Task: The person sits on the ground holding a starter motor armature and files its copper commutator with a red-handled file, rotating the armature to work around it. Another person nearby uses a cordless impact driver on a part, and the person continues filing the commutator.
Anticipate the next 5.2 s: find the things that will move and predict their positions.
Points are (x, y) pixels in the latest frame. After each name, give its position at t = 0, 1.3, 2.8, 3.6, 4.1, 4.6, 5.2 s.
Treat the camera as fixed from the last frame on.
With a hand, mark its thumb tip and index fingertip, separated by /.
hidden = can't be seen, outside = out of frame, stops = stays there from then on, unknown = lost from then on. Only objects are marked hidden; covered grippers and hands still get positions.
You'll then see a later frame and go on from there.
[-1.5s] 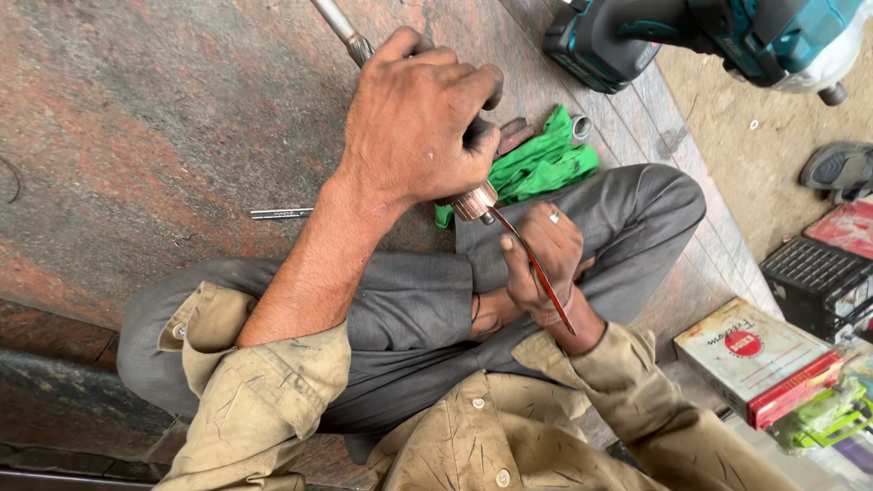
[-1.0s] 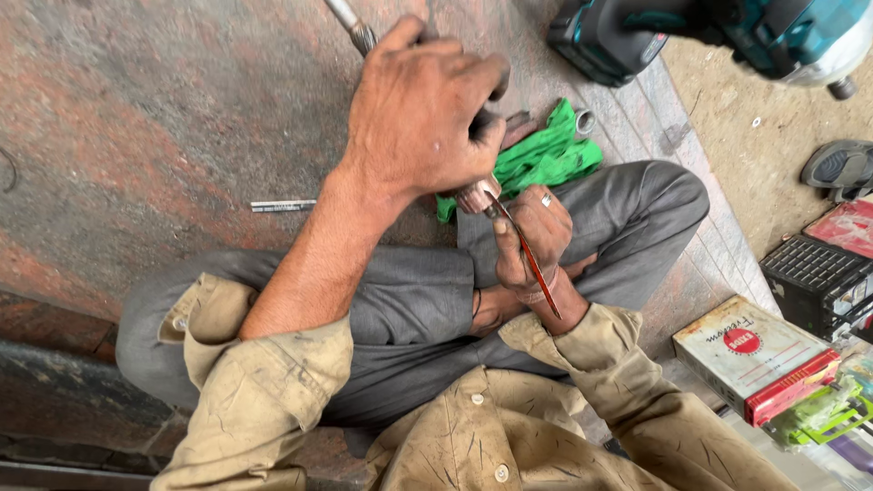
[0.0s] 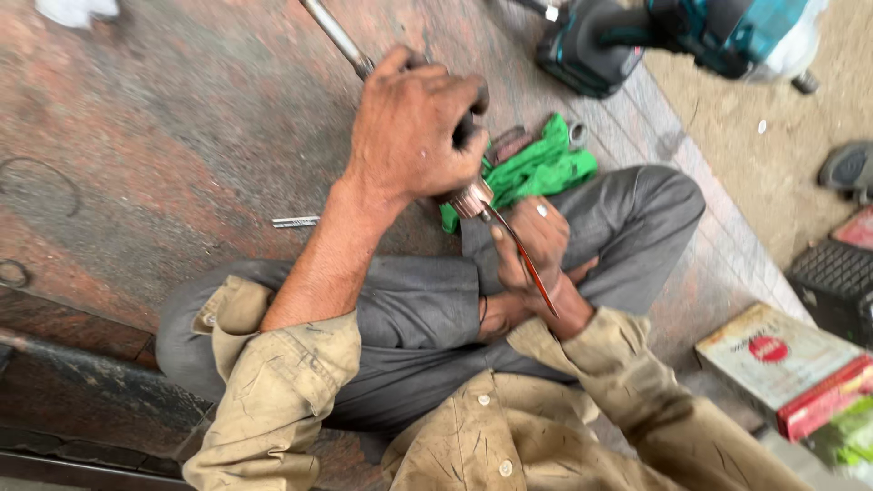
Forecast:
starter motor armature: (409, 125) (407, 105) (417, 113) (414, 111) (417, 108) stops
thin red file blade: (527, 256) (527, 196) (548, 237) (538, 229) (547, 230) (543, 220) (540, 220)
left hand: (476, 129)/(471, 109) (477, 157)/(477, 131) (493, 112)/(466, 102) (494, 110)/(461, 103) (491, 106)/(460, 103) (491, 95)/(459, 93) (497, 101)/(464, 98)
right hand: (492, 224)/(512, 232) (550, 186)/(540, 162) (507, 210)/(515, 200) (500, 207)/(497, 189) (509, 217)/(506, 193) (502, 202)/(498, 182) (506, 203)/(502, 181)

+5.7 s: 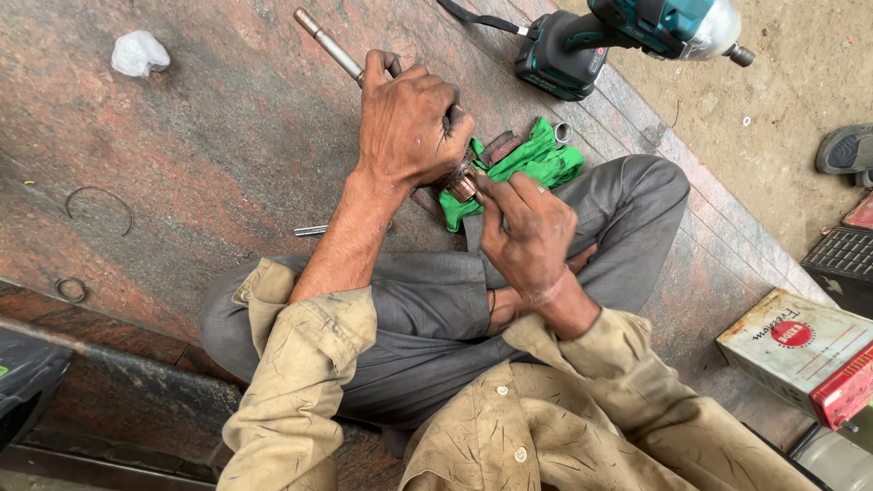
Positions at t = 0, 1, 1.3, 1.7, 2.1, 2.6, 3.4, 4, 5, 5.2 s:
thin red file blade: (518, 209) (536, 215) (532, 223) (527, 227) (518, 210) (532, 223) (526, 220) (533, 221) (530, 213) (525, 209)
left hand: (465, 114)/(445, 117) (459, 143)/(445, 129) (457, 149)/(443, 135) (453, 142)/(440, 134) (444, 135)/(432, 126) (445, 136)/(433, 126) (449, 137)/(433, 129) (450, 135)/(435, 127) (446, 131)/(431, 128) (446, 126)/(429, 122)
right hand: (489, 201)/(484, 181) (510, 206)/(510, 187) (509, 217)/(507, 200) (505, 224)/(498, 204) (484, 213)/(484, 195) (487, 219)/(483, 200) (490, 223)/(485, 201) (499, 214)/(496, 197) (491, 208)/(490, 194) (487, 207)/(487, 192)

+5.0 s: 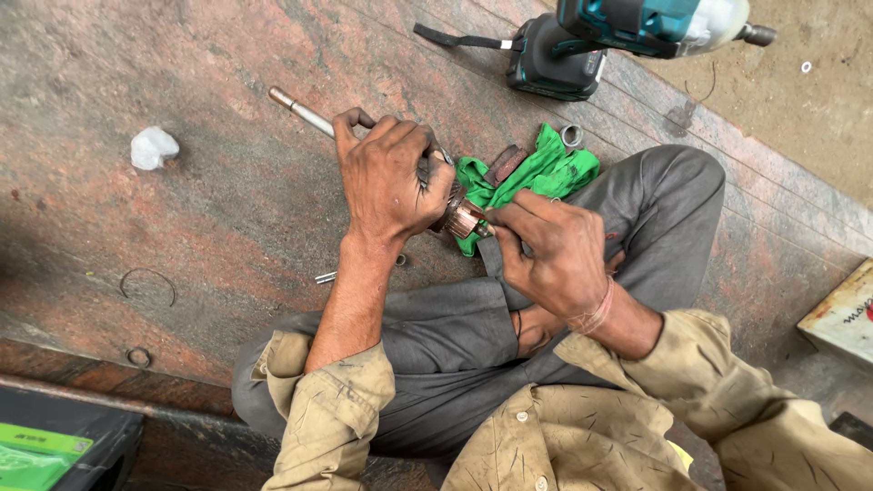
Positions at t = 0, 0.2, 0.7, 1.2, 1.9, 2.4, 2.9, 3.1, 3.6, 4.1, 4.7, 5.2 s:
thin red file blade: (543, 233) (537, 230) (544, 231) (527, 221) (542, 238) (535, 224) (543, 224) (534, 218) (551, 227) (537, 218) (537, 218) (554, 224)

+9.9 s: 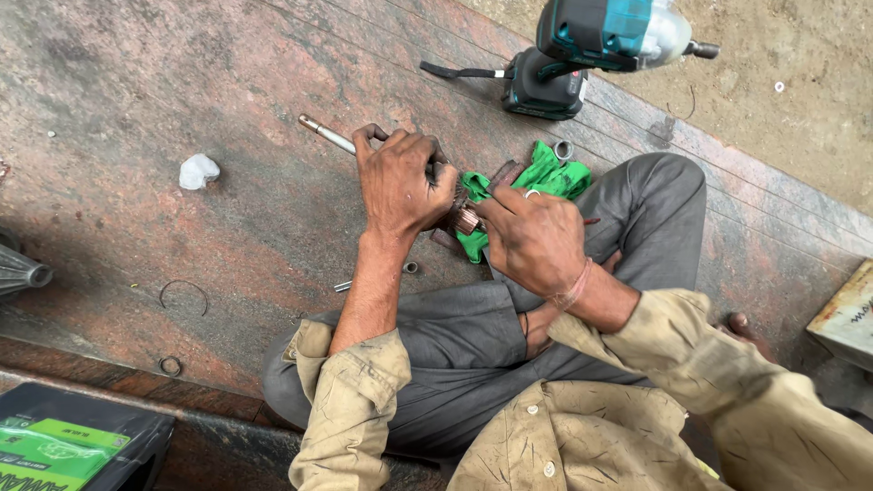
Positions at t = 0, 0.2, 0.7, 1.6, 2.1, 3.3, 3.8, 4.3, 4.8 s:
thin red file blade: (529, 213) (544, 221) (530, 213) (543, 217) (540, 217) (553, 238) (554, 233) (549, 236) (537, 237)
left hand: (443, 162)/(431, 164) (443, 161)/(432, 160) (444, 164)/(433, 165) (445, 165)/(434, 166) (441, 163)/(433, 161) (457, 195)/(441, 181) (452, 206)/(442, 180) (447, 214)/(445, 182) (449, 199)/(440, 178)
right hand: (493, 233)/(485, 218) (493, 232)/(489, 220) (490, 229)/(488, 216) (492, 228)/(493, 216) (491, 228)/(494, 219) (513, 235)/(518, 223) (518, 231)/(522, 216) (515, 234)/(517, 218) (512, 242)/(505, 225)

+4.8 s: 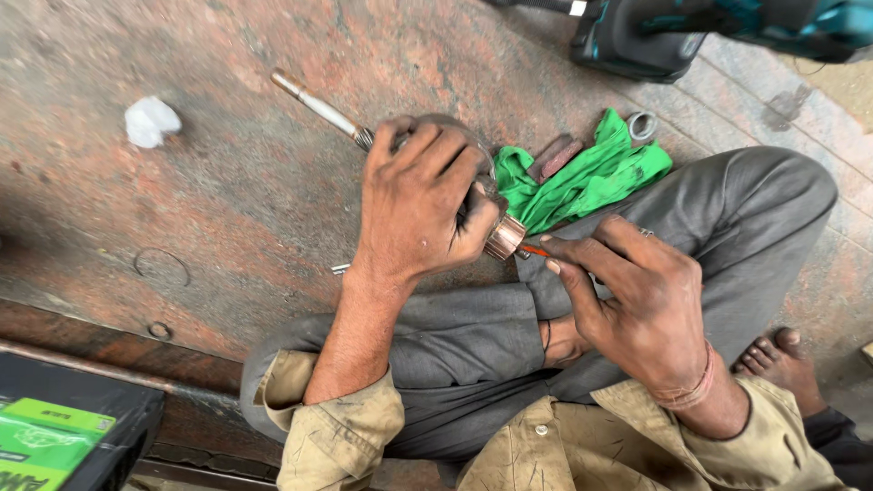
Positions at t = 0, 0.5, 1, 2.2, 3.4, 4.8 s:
starter motor armature: (420, 177) (423, 174) (423, 166) (426, 161) stops
thin red file blade: (595, 269) (608, 275) (606, 266) (595, 242) (608, 260) (582, 239)
left hand: (483, 196)/(474, 165) (491, 183)/(481, 162) (488, 170)/(474, 153) (487, 152)/(471, 148) (490, 141)/(475, 138) (498, 144)/(476, 137)
right hand: (558, 265)/(553, 244) (558, 276)/(546, 254) (552, 272)/(534, 242) (544, 238)/(538, 225) (555, 249)/(548, 237) (540, 243)/(529, 230)

